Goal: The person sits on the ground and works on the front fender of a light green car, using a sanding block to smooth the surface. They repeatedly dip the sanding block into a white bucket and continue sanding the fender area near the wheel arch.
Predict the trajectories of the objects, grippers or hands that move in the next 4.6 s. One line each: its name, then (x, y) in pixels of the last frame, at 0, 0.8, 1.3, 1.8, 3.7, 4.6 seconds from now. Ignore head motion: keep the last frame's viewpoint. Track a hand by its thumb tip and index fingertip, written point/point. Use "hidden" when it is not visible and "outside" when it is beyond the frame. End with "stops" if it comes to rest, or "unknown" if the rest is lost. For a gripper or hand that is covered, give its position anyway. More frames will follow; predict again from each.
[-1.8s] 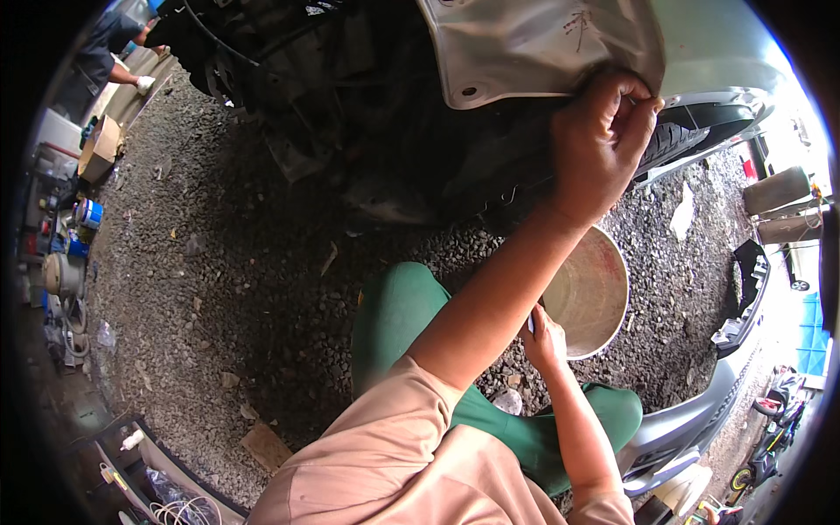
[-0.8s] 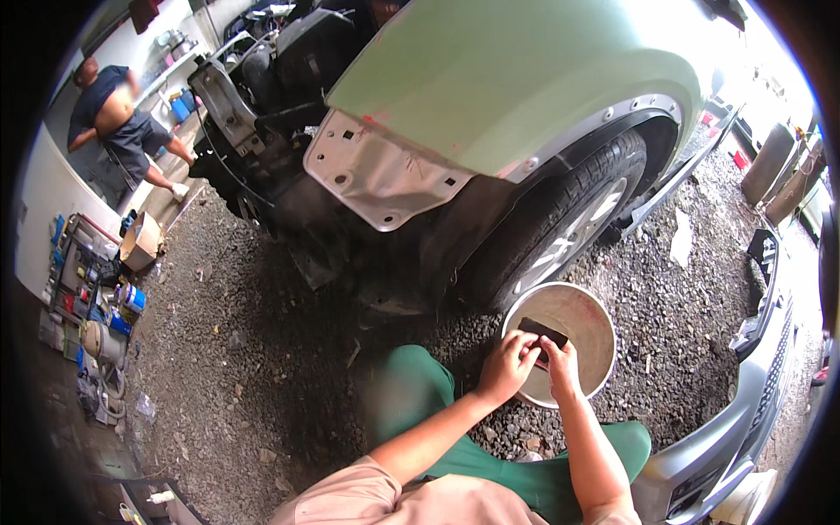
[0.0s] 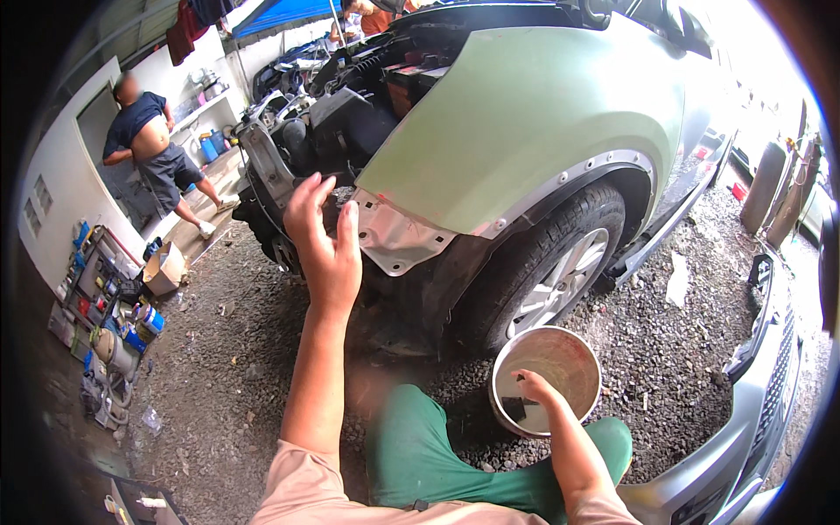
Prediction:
black sanding block: (518, 378) (555, 145) (539, 58) hidden (561, 50) (612, 55)
left hand: (353, 211)/(335, 185) (360, 203)/(374, 189) (375, 201)/(384, 193) (374, 204)/(382, 200) (360, 212)/(369, 215) (395, 200)/(408, 209)
right hand: (518, 381)/(512, 374) (544, 178)/(549, 132) (501, 78)/(530, 43) (460, 120)/(483, 73) (533, 65)/(556, 40) (605, 66)/(614, 46)

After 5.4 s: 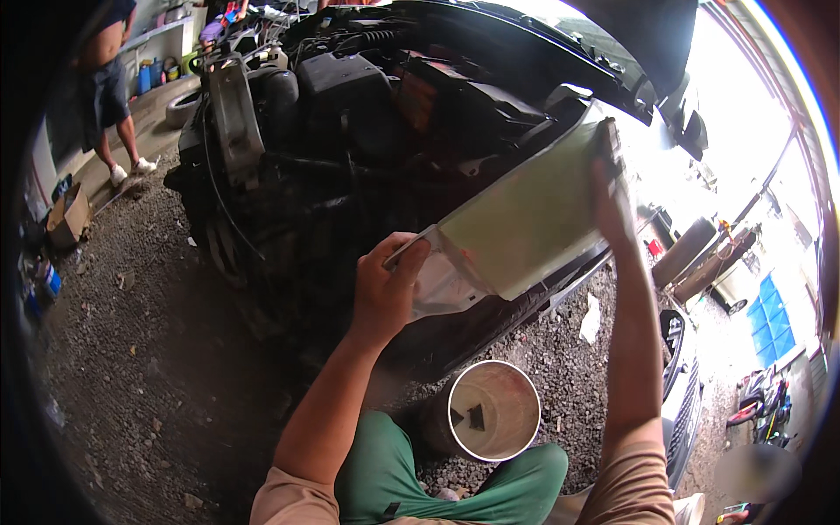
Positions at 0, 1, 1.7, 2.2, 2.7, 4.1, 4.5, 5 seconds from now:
black sanding block: (612, 139) (613, 135) (608, 130) (610, 131) (612, 132) (611, 131) (612, 131) (598, 287)
left hand: (435, 243)/(438, 251) (393, 234)/(397, 239) (389, 229)/(392, 226) (382, 266)/(375, 247) (385, 272)/(381, 263) (375, 266)/(370, 266) (373, 267)/(369, 262) (386, 289)/(372, 254)
right hand: (612, 163)/(616, 148) (599, 134)/(620, 120) (598, 129)/(620, 115) (599, 131)/(621, 117) (601, 132)/(621, 116) (600, 131)/(619, 113) (601, 131)/(621, 116) (589, 309)/(602, 269)

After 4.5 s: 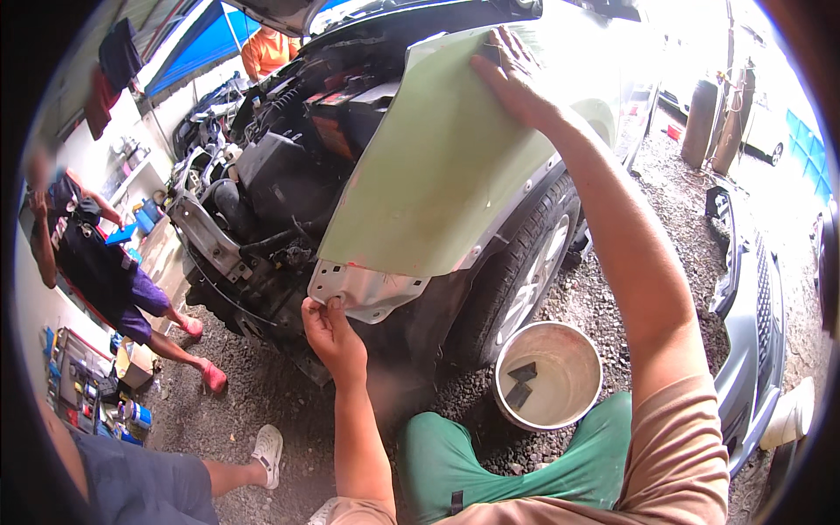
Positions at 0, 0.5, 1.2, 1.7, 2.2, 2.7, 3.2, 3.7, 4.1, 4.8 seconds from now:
black sanding block: (491, 52) (556, 214) (583, 309) (583, 310) (578, 313) (596, 309) (594, 302) (591, 294) (582, 295) (539, 387)
left hand: (333, 300)/(331, 297) (346, 314)/(326, 291) (322, 307)/(318, 291) (322, 299)/(322, 288) (335, 296)/(332, 286) (349, 286)/(349, 274) (347, 284)/(346, 268) (330, 305)/(332, 291) (329, 294)/(328, 280) (322, 300)/(326, 285)
right hand: (472, 62)/(496, 31) (558, 247)/(554, 196) (580, 313)/(582, 311) (584, 313)/(587, 311) (579, 311)/(586, 308) (592, 311)/(595, 306) (602, 298)/(596, 304) (600, 293)/(593, 288) (580, 306)/(581, 305) (551, 339)/(555, 335)

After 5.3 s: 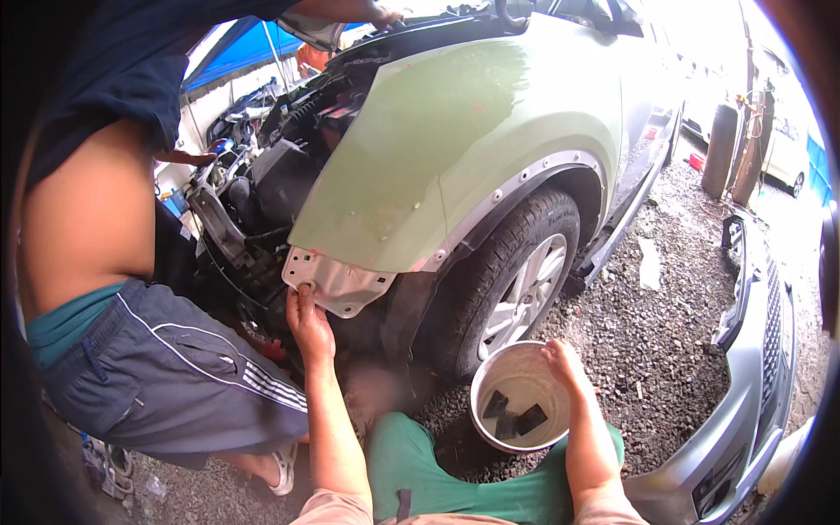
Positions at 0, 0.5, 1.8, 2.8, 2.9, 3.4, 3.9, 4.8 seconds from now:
left hand: (302, 289)/(305, 274) (300, 290)/(303, 273) (279, 297)/(304, 270) (341, 473)/(343, 471) (332, 471)/(335, 469) (311, 475)/(319, 474) (303, 458)/(310, 444) (367, 400)/(369, 376)
right hand: (544, 352)/(548, 348) (541, 359)/(544, 355) (284, 417)/(270, 403) (457, 413)/(452, 399) (458, 412)/(453, 399) (458, 412)/(452, 400) (456, 412)/(452, 402) (394, 426)/(394, 416)

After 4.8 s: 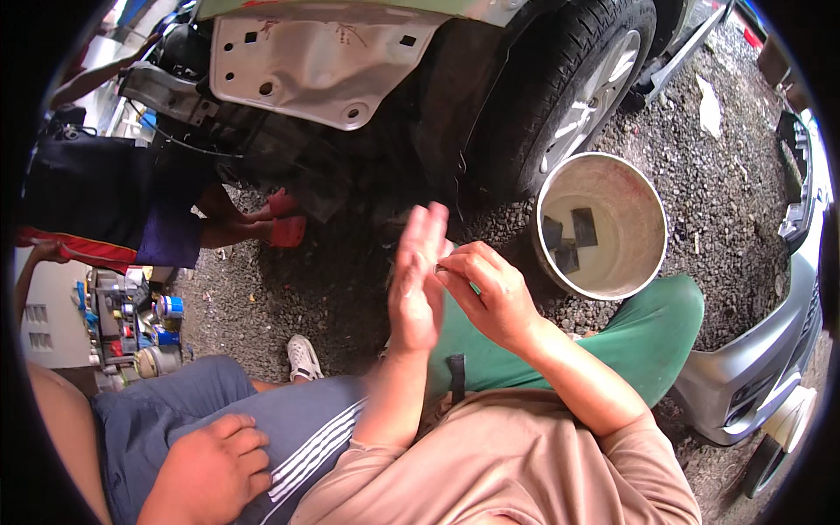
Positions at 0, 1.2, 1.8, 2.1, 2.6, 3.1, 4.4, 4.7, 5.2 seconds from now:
small metal fastener: (440, 266) (297, 115) (299, 93) (276, 85) hidden hidden hidden hidden hidden
left hand: (408, 246)/(405, 203) (258, 75)/(268, 69) (269, 77)/(285, 68) (268, 78)/(284, 68) (271, 79)/(289, 67) (265, 83)/(281, 79) (267, 90)/(276, 69) (258, 82)/(283, 76) (300, 68)/(299, 68)
right hand: (450, 277)/(451, 264) (321, 134)/(317, 113) (316, 105)/(317, 84) (297, 93)/(292, 76) (308, 94)/(299, 77) (298, 109)/(291, 81) (283, 106)/(291, 88) (269, 104)/(285, 92) (254, 107)/(278, 93)

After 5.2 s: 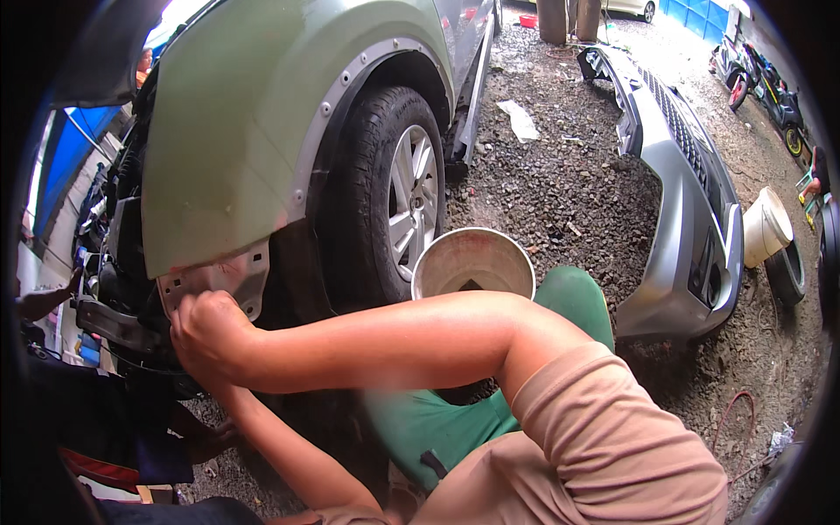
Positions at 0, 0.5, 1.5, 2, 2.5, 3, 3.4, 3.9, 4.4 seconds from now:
left hand: (206, 304)/(205, 303) (202, 314)/(203, 307) (187, 318)/(187, 304) (189, 322)/(189, 310) (194, 322)/(193, 306) (190, 328)/(189, 311) (188, 327)/(187, 309) (191, 325)/(191, 308) (196, 321)/(190, 308)
right hand: (191, 336)/(201, 324) (196, 350)/(199, 338) (224, 325)/(217, 312) (220, 323)/(215, 311) (227, 317)/(225, 305) (215, 318)/(216, 308) (201, 325)/(205, 310) (210, 339)/(218, 332) (212, 344)/(218, 336)

